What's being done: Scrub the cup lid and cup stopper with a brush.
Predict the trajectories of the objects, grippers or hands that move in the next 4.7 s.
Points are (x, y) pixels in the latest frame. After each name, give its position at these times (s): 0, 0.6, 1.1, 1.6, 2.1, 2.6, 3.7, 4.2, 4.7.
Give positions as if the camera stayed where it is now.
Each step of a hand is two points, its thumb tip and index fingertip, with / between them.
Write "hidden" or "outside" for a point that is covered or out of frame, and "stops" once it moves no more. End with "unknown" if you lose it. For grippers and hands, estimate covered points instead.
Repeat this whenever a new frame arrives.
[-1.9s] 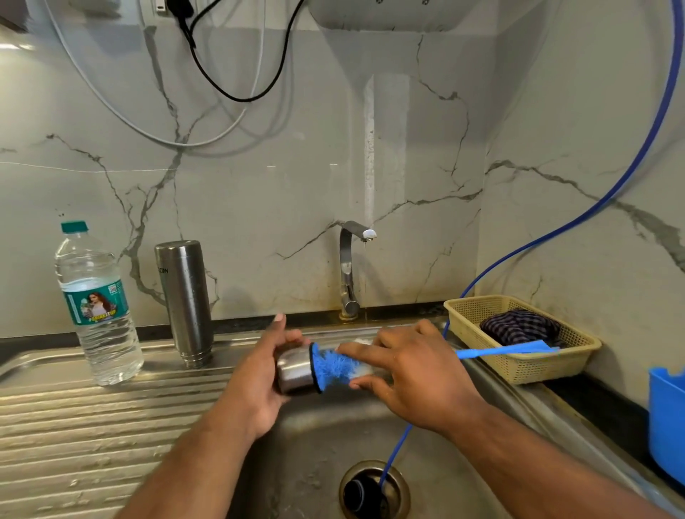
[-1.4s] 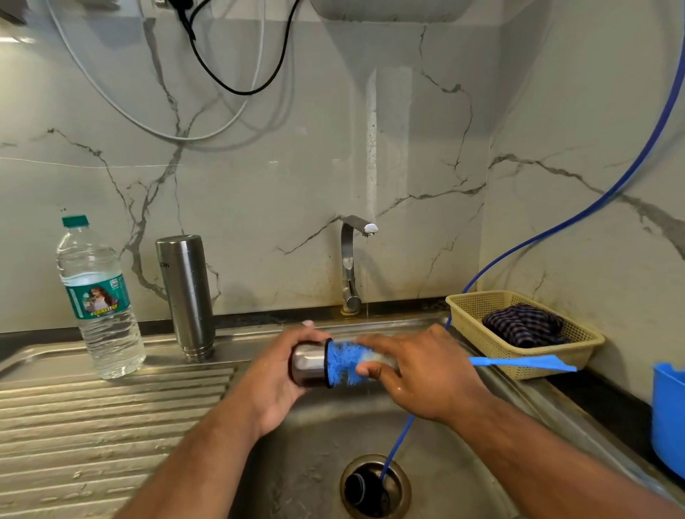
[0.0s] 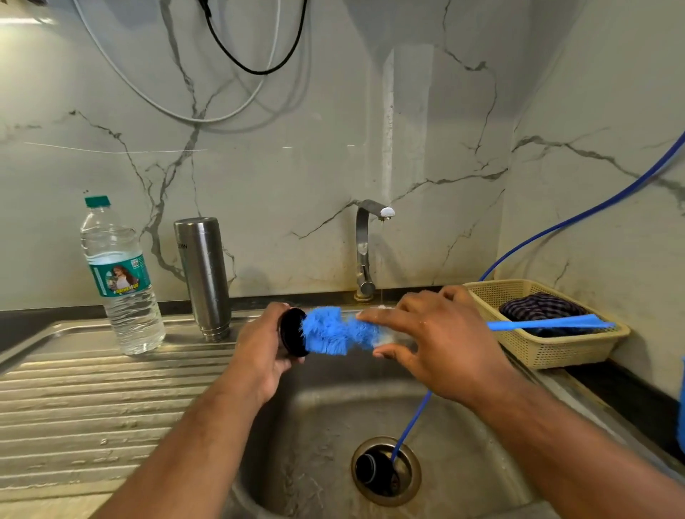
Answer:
stainless steel cup lid: (291, 332) (318, 336) (325, 355) (313, 348) (310, 341) (310, 338) (318, 319) (317, 371) (318, 318)
blue bottle brush: (348, 332) (350, 353) (357, 342) (350, 342) (350, 340) (352, 338) (351, 324) (348, 360) (353, 337)
left hand: (290, 307)/(301, 315) (317, 301)/(328, 313) (318, 315)/(343, 356) (312, 303)/(327, 335) (303, 292)/(326, 316) (303, 290)/(323, 316) (317, 286)/(334, 318) (334, 327)/(335, 365) (337, 297)/(335, 311)
right hand: (373, 355)/(364, 311) (361, 335)/(373, 365) (370, 362)/(364, 310) (359, 356)/(355, 320) (354, 343)/(359, 311) (355, 342)/(360, 307) (356, 335)/(357, 302) (357, 365)/(352, 333) (358, 340)/(359, 318)

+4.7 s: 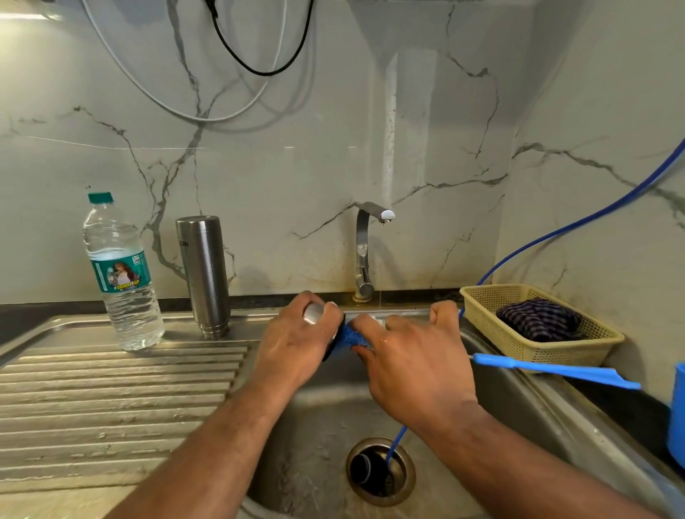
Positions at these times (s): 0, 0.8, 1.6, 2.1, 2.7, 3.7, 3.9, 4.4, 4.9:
stainless steel cup lid: (317, 318) (279, 303) (325, 322) (323, 327) (328, 324) (320, 336) (328, 329) (322, 323) (339, 342)
blue bottle brush: (351, 338) (376, 292) (364, 300) (360, 313) (374, 304) (353, 326) (361, 314) (373, 317) (361, 325)
left hand: (336, 298)/(333, 311) (308, 295)/(279, 291) (349, 345)/(329, 306) (348, 350)/(331, 310) (350, 350)/(333, 307) (347, 346)/(328, 311) (349, 351)/(333, 314) (351, 350)/(334, 308) (358, 364)/(347, 328)
right hand: (356, 341)/(357, 319) (379, 305)/(390, 280) (367, 318)/(376, 291) (364, 326)/(368, 306) (372, 319)/(379, 301) (359, 344)/(362, 316) (364, 333)/(368, 314) (380, 324)/(382, 317) (366, 336)/(374, 330)

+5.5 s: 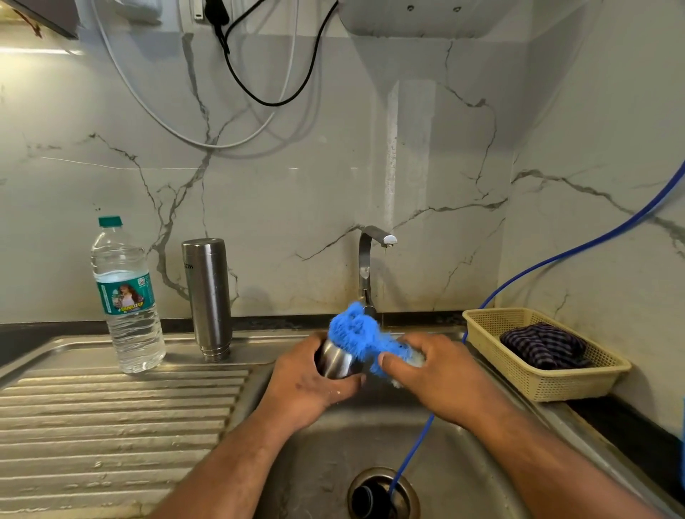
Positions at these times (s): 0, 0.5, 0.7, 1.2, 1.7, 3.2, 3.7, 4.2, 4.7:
stainless steel cup lid: (338, 361) (339, 361) (339, 361) (331, 347) (337, 356) (351, 368) (343, 363) (327, 333) (424, 382)
blue bottle brush: (377, 344) (379, 343) (379, 343) (379, 340) (375, 341) (388, 370) (379, 368) (416, 329) outside
left hand: (364, 382)/(347, 344) (365, 385)/(349, 338) (364, 387)/(349, 339) (360, 348)/(340, 339) (320, 317)/(352, 336) (341, 335)/(354, 346) (353, 344)/(356, 329) (339, 332)/(334, 316) (453, 410)/(432, 354)
right hand: (376, 355)/(382, 354) (379, 352)/(386, 353) (378, 353)/(385, 353) (382, 344)/(384, 344) (379, 340)/(377, 346) (376, 373)/(380, 338) (370, 374)/(377, 339) (416, 342)/(427, 305) outside

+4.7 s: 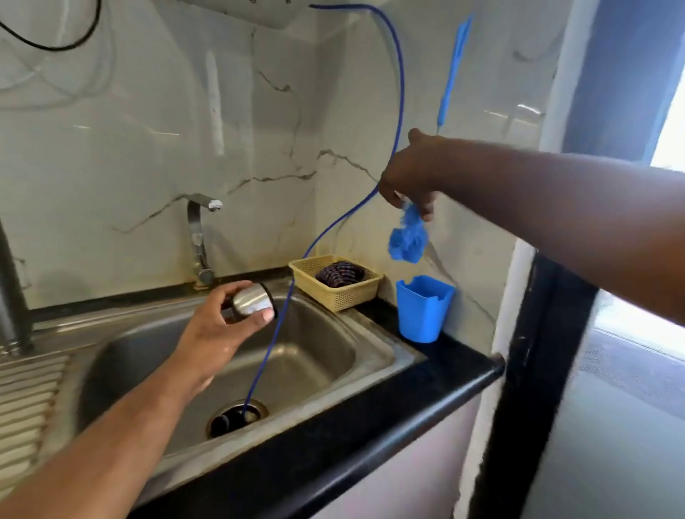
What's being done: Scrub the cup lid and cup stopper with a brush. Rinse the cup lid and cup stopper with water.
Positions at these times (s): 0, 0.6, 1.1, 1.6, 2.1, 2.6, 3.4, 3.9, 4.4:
stainless steel cup lid: (252, 304) (251, 305) (248, 303) (208, 306) (225, 301) (223, 305) (220, 302) (221, 304) (216, 307)
blue bottle brush: (413, 223) (431, 270) (434, 259) (434, 259) hidden hidden hidden hidden hidden
left hand: (272, 315)/(257, 285) (270, 319)/(254, 286) (267, 316)/(247, 287) (234, 305)/(207, 296) (208, 320)/(196, 303) (188, 287)/(211, 247) (184, 291)/(206, 248) (222, 279)/(222, 281) (235, 317)/(213, 294)
right hand: (430, 221)/(400, 202) (442, 279)/(405, 257) (427, 262)/(375, 234) (231, 337)/(200, 288) (207, 322)/(222, 298) (209, 321)/(222, 300) (205, 317)/(221, 294) (215, 284)/(213, 299) (223, 290)/(220, 304)

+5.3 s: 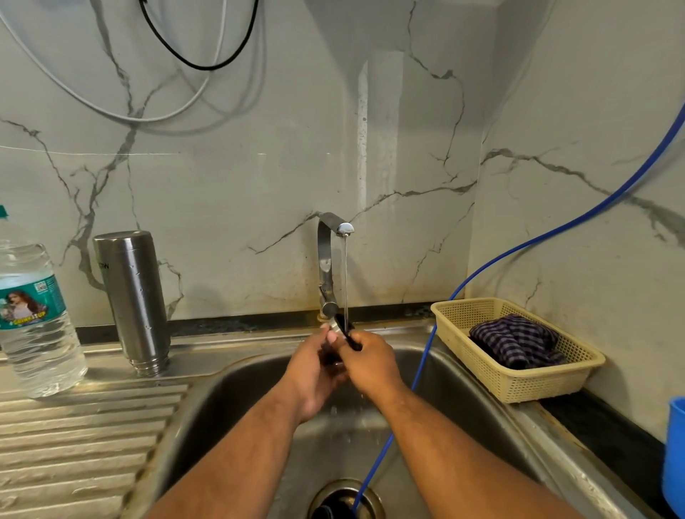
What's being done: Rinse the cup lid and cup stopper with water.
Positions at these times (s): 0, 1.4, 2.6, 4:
stainless steel cup lid: (339, 335) (347, 345) (341, 346) (337, 352)
left hand: (326, 326)/(351, 337) (353, 377)/(360, 363) (313, 333)/(349, 365) (321, 335)/(340, 349)
right hand: (332, 333)/(330, 341) (353, 365)/(339, 321) (320, 362)/(346, 347) (335, 332)/(332, 345)

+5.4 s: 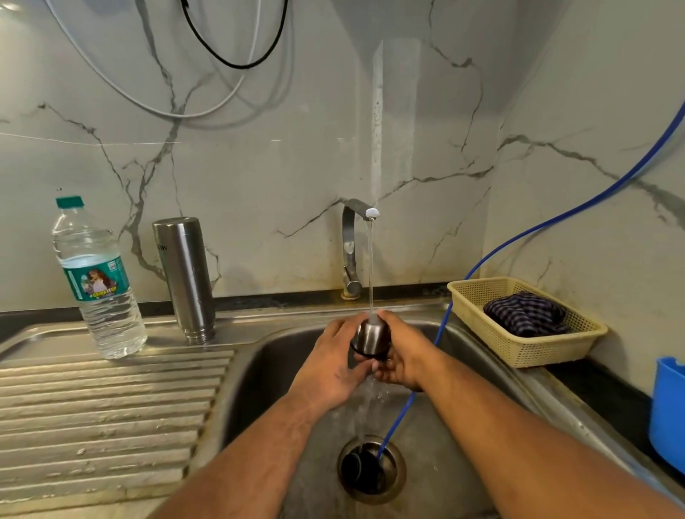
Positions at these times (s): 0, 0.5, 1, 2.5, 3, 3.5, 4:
stainless steel cup lid: (370, 337) (322, 358) (259, 315) (236, 319) stops
black cup stopper: (359, 468) (359, 468) (359, 468) (359, 468) (355, 473) (372, 352) (371, 337)
left hand: (377, 363)/(367, 310) (337, 373)/(322, 331) (275, 326)/(249, 302) (333, 354)/(321, 335) (337, 378)/(327, 363) (337, 368)/(329, 352) (379, 357)/(374, 322)
right hand: (380, 312)/(366, 342) (350, 372)/(369, 384) (337, 385)/(342, 371) (348, 446)/(324, 417) (377, 472)/(352, 455) (367, 355)/(377, 344) (379, 323)/(360, 354)

